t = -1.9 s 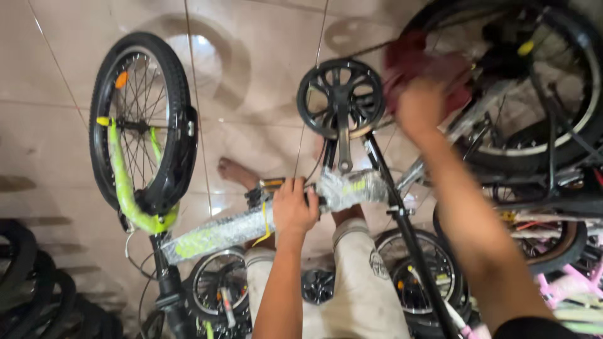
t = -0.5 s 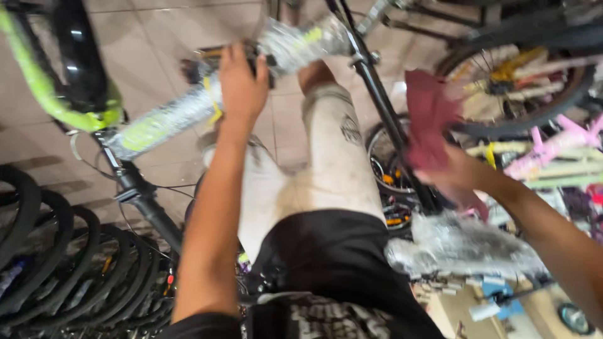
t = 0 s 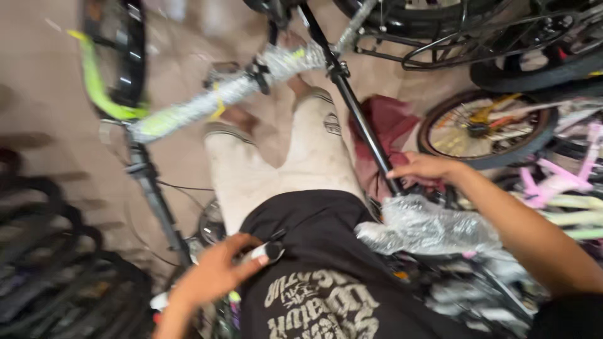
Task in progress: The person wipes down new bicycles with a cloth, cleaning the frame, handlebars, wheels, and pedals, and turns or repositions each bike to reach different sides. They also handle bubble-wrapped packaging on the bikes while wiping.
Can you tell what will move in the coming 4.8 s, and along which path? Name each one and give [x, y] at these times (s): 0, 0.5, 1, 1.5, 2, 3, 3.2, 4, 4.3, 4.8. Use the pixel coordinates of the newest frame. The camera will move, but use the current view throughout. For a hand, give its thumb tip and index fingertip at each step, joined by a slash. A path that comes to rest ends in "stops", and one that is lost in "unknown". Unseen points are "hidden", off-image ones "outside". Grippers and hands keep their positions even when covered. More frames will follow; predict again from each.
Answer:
grey and lime folding bicycle: [306, 58] [285, 115] [250, 146] [314, 198] [294, 158] [288, 146] [283, 145] [262, 139] [250, 137] [232, 136]
dark red cloth: [384, 137] [361, 158] [305, 177] [322, 192] [401, 156] [343, 175] [328, 177] [399, 183] [351, 170] [374, 196]
left hand: [264, 259]/[256, 244] [226, 250]/[208, 242] [243, 294]/[229, 264] [330, 282]/[318, 260] [300, 265]/[293, 257] [327, 155]/[332, 146] [323, 153]/[326, 143] [309, 124]/[310, 115] [296, 120]/[297, 112] [282, 113]/[280, 106]
right hand: [393, 178]/[393, 178] [359, 171]/[372, 177] [294, 190]/[287, 194] [345, 196]/[342, 185] [409, 156]/[413, 156] [317, 174]/[318, 181] [334, 184]/[340, 188] [410, 176]/[417, 183] [309, 160]/[310, 158] [387, 205]/[385, 197]

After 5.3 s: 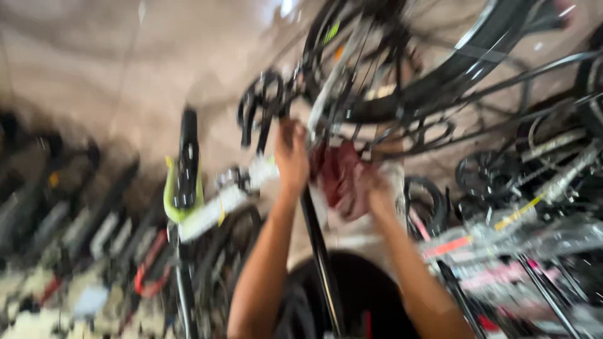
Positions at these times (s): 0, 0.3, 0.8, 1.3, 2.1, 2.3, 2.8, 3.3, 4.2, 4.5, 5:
grey and lime folding bicycle: [269, 171] [281, 165] [278, 166] [274, 165] [279, 166] stops
dark red cloth: [343, 177] [340, 168] [364, 165] [403, 167] [394, 167] [487, 167] outside outside [388, 8] [466, 35] [552, 83]
left hand: [298, 128]/[297, 121] [264, 132]/[267, 125] [353, 167]/[352, 135] [407, 216]/[399, 158] [381, 204]/[385, 174] [393, 208]/[396, 180] [398, 156]/[381, 148] [394, 152]/[381, 119] [397, 155]/[385, 124] [398, 154]/[386, 122] [392, 155]/[380, 124]
right hand: [362, 169]/[358, 165] [347, 172]/[350, 163] [355, 189]/[356, 167] [413, 203]/[427, 183] [434, 153]/[431, 146] [554, 167]/[557, 152] [382, 49]/[381, 7] [409, 71]/[426, 11] [406, 56]/[405, 33] [457, 48]/[464, 7] [499, 129]/[564, 107]

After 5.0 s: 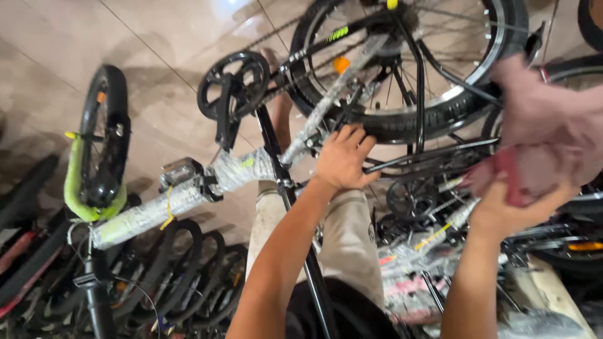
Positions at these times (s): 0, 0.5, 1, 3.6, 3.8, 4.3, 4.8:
grey and lime folding bicycle: [261, 165] [253, 166] [257, 164] [238, 101] [254, 114] [283, 201] [283, 208]
dark red cloth: [537, 137] [350, 67] [364, 44] [334, 187] [428, 201] [430, 219] [432, 236]
left hand: [379, 173]/[373, 140] [306, 153]/[293, 130] [302, 152]/[299, 137] outside outside unknown
right hand: [490, 166]/[538, 158] [323, 138]/[344, 107] [341, 97]/[359, 64] [354, 197]/[354, 177] [435, 223]/[431, 211] [421, 278]/[412, 266] [430, 273]/[421, 258]

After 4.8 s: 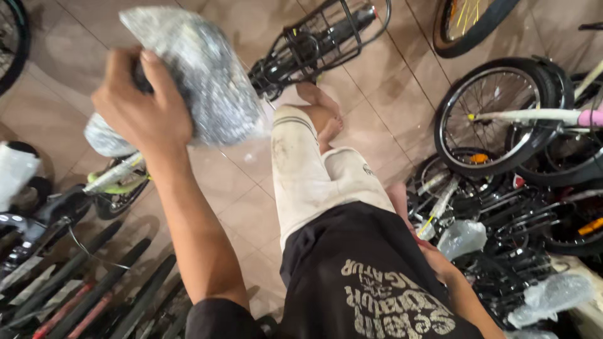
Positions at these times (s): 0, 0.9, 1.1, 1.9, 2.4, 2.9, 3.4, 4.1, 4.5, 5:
grey and lime folding bicycle: [231, 108] [235, 99] [234, 100] [234, 127] [238, 126] [208, 130] [167, 139] [166, 133] [166, 138] [163, 130]
dark red cloth: [403, 209] [393, 206] [388, 203] [391, 192] [395, 200] [402, 190] [406, 208] [405, 201] stops
left hand: [146, 56]/[149, 55] [144, 40]/[150, 48] [141, 38]/[144, 40] [143, 16]/[143, 23] [146, 9]/[140, 25] [176, 8]/[160, 18] [226, 18]/[192, 21] [232, 22]/[197, 28] [225, 25]/[194, 33] [225, 48]/[193, 43]
right hand: [410, 241]/[404, 235] [403, 233]/[396, 228] [397, 231]/[392, 225] [389, 220]/[393, 204] [391, 219]/[392, 209] [387, 206]/[391, 192] [382, 203]/[390, 189] [381, 200]/[388, 186] [381, 199]/[390, 185] [384, 188]/[388, 176]

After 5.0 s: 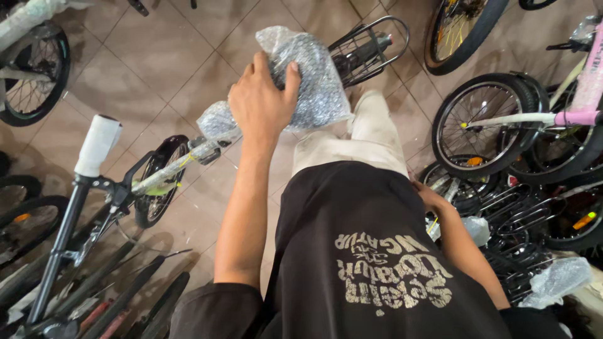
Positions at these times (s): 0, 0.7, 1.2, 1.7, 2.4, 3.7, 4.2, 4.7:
grey and lime folding bicycle: [240, 127] [242, 131] [239, 130] [243, 122] [271, 99] [280, 87] stops
dark red cloth: [415, 198] [415, 199] [412, 183] [423, 168] [437, 146] [383, 48] [382, 64] [379, 58]
left hand: [294, 65]/[267, 62] [300, 66]/[275, 68] [307, 65]/[281, 69] [319, 90]/[289, 78] [318, 165]/[293, 151] [366, 85]/[355, 81] [362, 84]/[350, 83] [361, 82]/[349, 80]
right hand: [397, 188]/[399, 179] [402, 196]/[399, 185] [394, 194]/[400, 177] [394, 192]/[396, 182] [429, 150]/[428, 164] [369, 67]/[381, 59] [380, 94]/[387, 82] [376, 73]/[380, 70]

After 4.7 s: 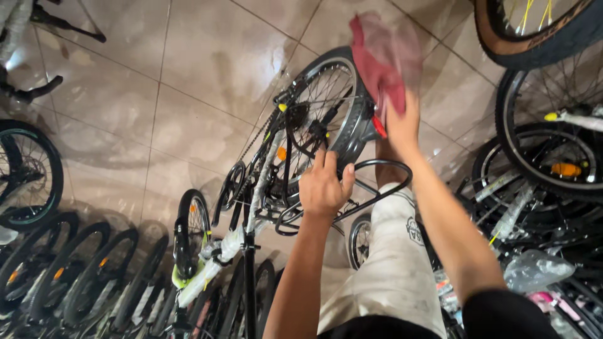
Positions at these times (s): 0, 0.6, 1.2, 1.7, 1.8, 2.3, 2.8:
dark red cloth: [386, 64] [414, 72] [354, 97] [367, 79] [373, 89] [375, 61] [363, 70]
left hand: [352, 164]/[336, 157] [358, 161]/[341, 158] [384, 164]/[361, 164] [390, 161]/[365, 160] [389, 161]/[365, 160] [375, 159]/[354, 160] [357, 163]/[341, 155]
right hand: [385, 94]/[392, 83] [412, 93]/[417, 84] [409, 119]/[395, 117] [411, 121]/[398, 116] [406, 137]/[396, 132] [407, 117]/[389, 115] [394, 107]/[381, 105]

